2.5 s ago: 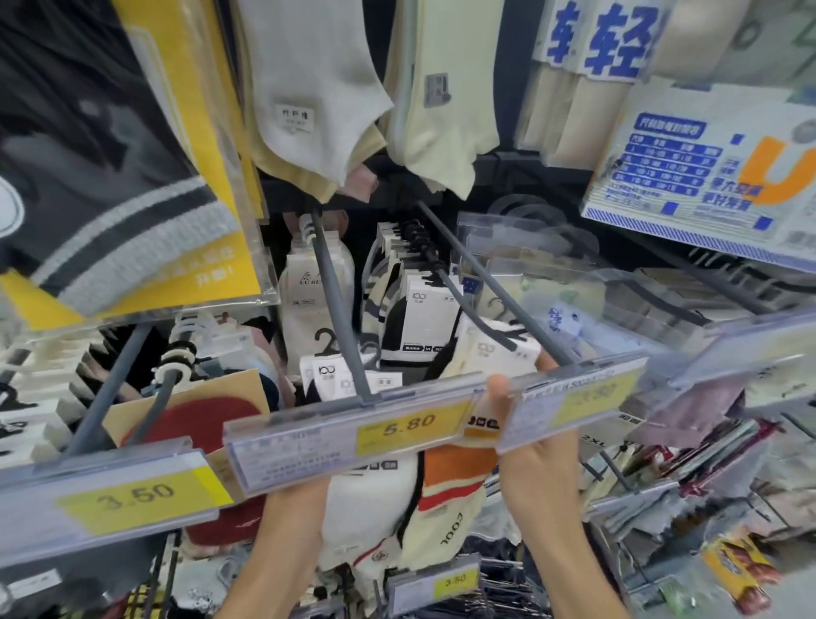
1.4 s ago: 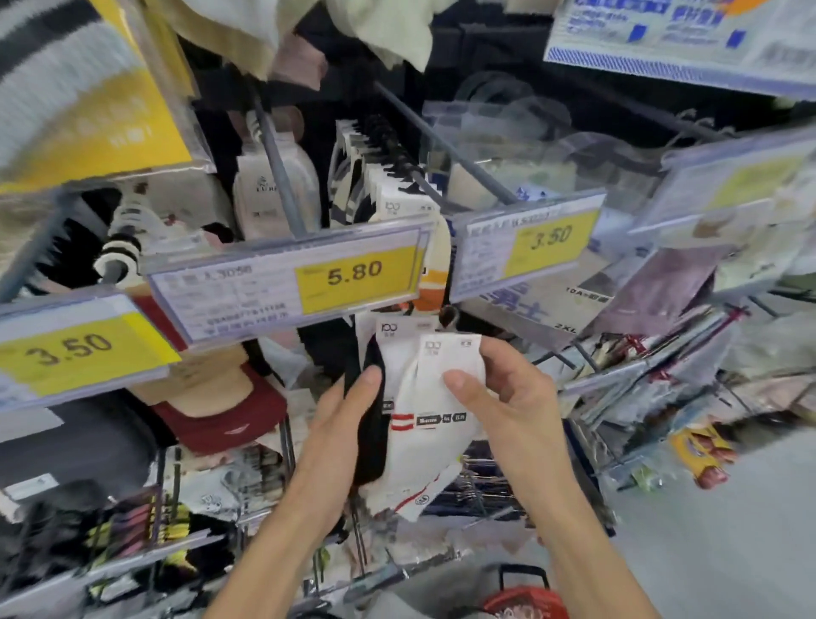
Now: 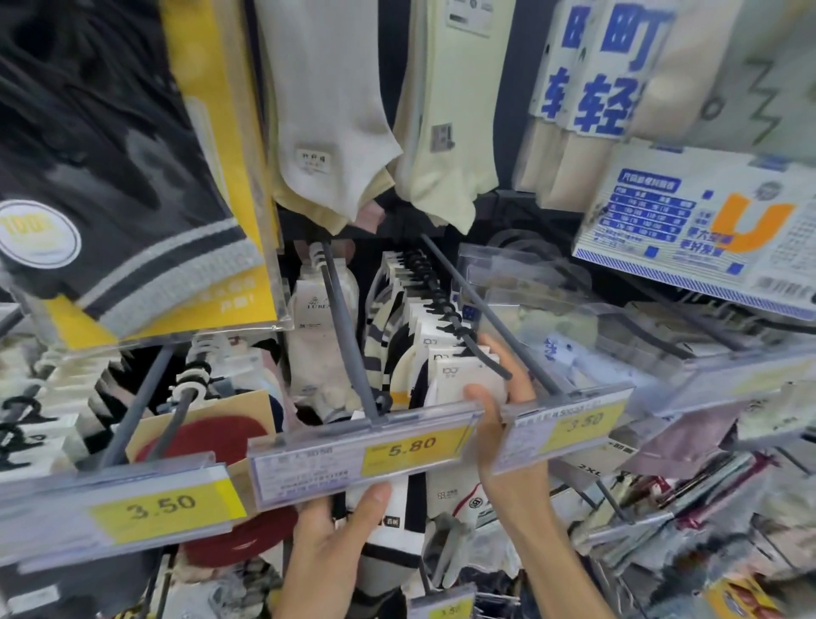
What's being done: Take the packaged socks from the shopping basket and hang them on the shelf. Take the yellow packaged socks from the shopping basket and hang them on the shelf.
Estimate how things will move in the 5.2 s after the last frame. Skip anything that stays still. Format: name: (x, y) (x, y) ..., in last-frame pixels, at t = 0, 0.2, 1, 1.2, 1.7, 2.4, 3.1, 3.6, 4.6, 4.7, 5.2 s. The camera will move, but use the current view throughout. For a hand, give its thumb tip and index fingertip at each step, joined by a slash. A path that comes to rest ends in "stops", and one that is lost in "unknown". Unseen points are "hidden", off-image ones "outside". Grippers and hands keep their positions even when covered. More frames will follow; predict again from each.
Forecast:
white socks with red stripes: (459, 440) (460, 438) (490, 525) (490, 525) (490, 525) (490, 525) (490, 525) (490, 525) (490, 525) (490, 525) hidden
black and gray striped socks: (389, 517) (398, 516) (448, 443) (446, 438) (435, 452) stops
left hand: (382, 493)/(361, 433) (410, 482)/(384, 446) (408, 493)/(402, 453) (403, 500)/(400, 459) outside outside outside outside outside outside unknown
right hand: (477, 398)/(476, 362) (456, 404)/(451, 380) (478, 380)/(493, 344) (474, 417)/(471, 391) outside outside outside outside outside outside unknown

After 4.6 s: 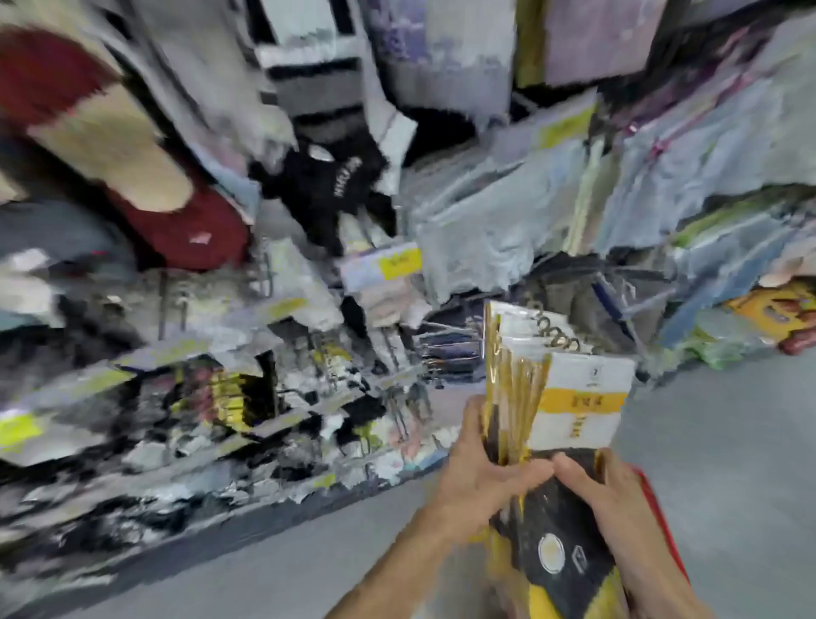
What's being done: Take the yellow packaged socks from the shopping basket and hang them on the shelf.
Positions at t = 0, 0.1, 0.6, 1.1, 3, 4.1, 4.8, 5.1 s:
yellow packs of black socks: (567, 472) (483, 484) outside outside (141, 355) outside stops
yellow packs of dark MC socks: hidden hidden hidden hidden outside outside (101, 492) (93, 410)
left hand: (551, 468)/(507, 400) (454, 477)/(397, 397) outside outside outside outside outside outside
right hand: (536, 463)/(547, 427) (463, 480)/(480, 428) outside outside (137, 346)/(162, 313) outside (141, 453)/(133, 437) (123, 381)/(116, 372)

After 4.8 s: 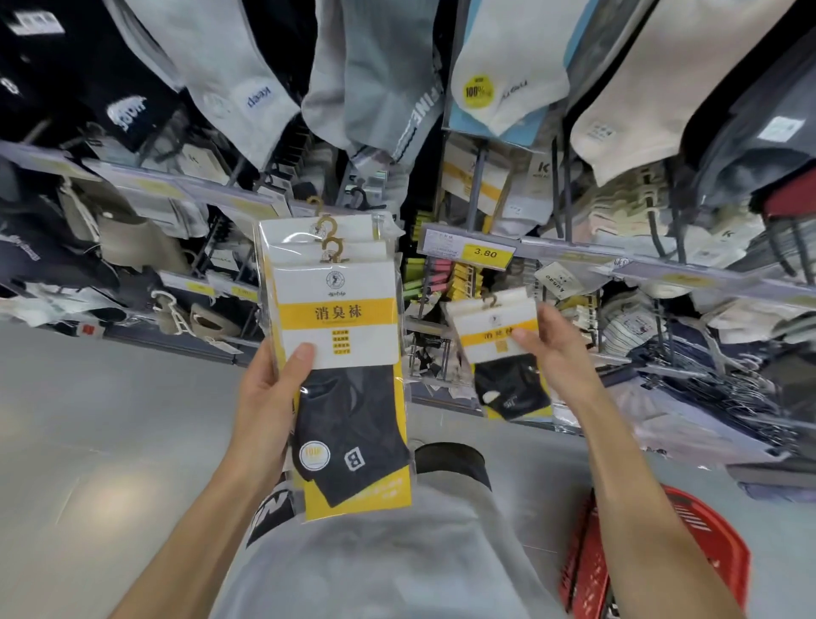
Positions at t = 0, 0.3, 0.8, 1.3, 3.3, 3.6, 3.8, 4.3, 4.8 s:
yellow packs of dark MC socks: (504, 357) (485, 263) (476, 224) (465, 198) hidden hidden hidden hidden hidden
yellow packs of dark B-logo socks: (344, 383) (357, 406) (377, 427) (378, 410) (475, 223) (465, 206) (465, 206) (465, 206) hidden
yellow pack of gray socks: (319, 230) (335, 249) (357, 272) (357, 262) (387, 369) (397, 359) (413, 360) (468, 297) (446, 250)
left hand: (308, 346)/(315, 323) (320, 367)/(327, 342) (344, 388)/(350, 371) (346, 375)/(352, 358) (368, 385)/(374, 363) (378, 375)/(382, 352) (395, 378)/(397, 354) (391, 377)/(402, 377) (366, 430)/(369, 438)
right hand: (514, 333)/(512, 313) (503, 246)/(502, 233) (492, 197)/(519, 180) (482, 265)/(481, 253) (505, 212)/(505, 205) (480, 266)/(473, 264) (459, 327)/(450, 315) (489, 289)/(498, 272) (481, 272)/(485, 267)

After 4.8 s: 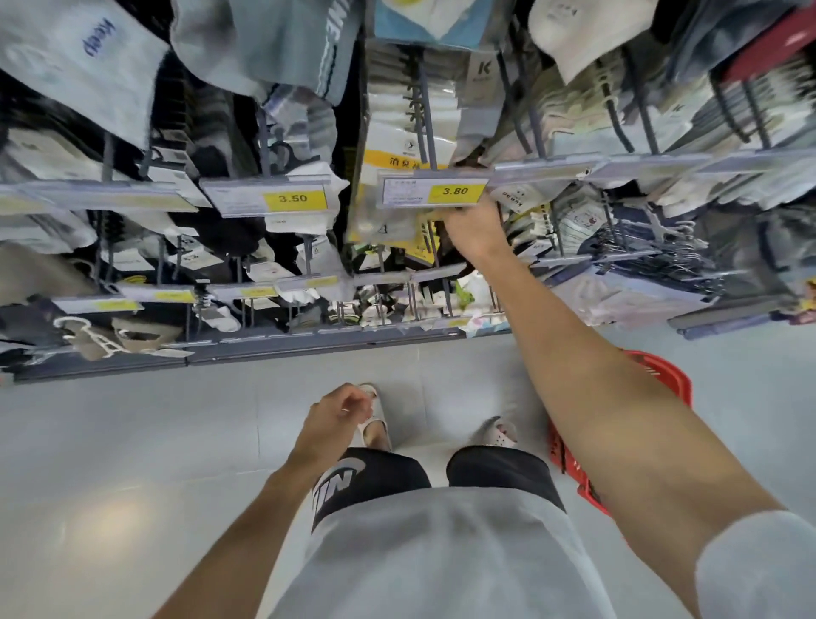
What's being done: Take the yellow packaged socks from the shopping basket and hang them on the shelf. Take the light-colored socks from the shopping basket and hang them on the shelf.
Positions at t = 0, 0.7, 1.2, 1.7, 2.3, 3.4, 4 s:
bunch of cream and white socks: hidden (616, 392) (616, 392) (619, 379) (611, 380) (638, 415) (617, 407)
left hand: (366, 402)/(373, 410) (587, 457)/(592, 467) (670, 448)/(675, 452) (613, 395)/(608, 376) (616, 407)/(612, 406) (657, 419)/(653, 403) (635, 398)/(641, 395)
right hand: (442, 209)/(444, 200) (695, 535)/(682, 519) (661, 486)/(658, 482) (630, 383)/(630, 385) (608, 371)/(618, 381) (671, 411)/(657, 408) (650, 398)/(654, 395)

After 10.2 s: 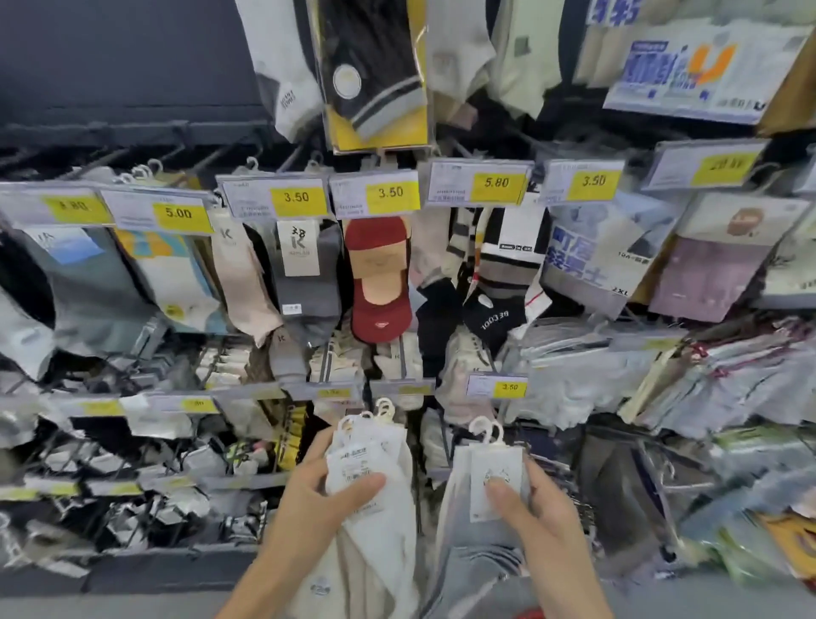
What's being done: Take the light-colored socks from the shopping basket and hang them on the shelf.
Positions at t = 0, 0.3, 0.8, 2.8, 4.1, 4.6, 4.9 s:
bunch of cream and white socks: (363, 523) (370, 517) (356, 518) (395, 354) (396, 360) (400, 353) (378, 334)
gray LUREN socks: (482, 530) (467, 484) (429, 498) (443, 207) (417, 243) stops
white and beige socks: hidden hidden hidden hidden (445, 355) (439, 347) (449, 328)
left hand: (382, 477)/(388, 460) (380, 478)/(383, 462) (365, 484)/(367, 477) (401, 308)/(416, 310) (420, 333)/(381, 273) (409, 308)/(392, 283) (378, 291)/(365, 271)
right hand: (486, 486)/(478, 461) (467, 465)/(469, 446) (430, 485)/(430, 469) (454, 245)/(458, 250) (448, 327)/(445, 323) (434, 311)/(435, 305) (463, 280)/(462, 269)

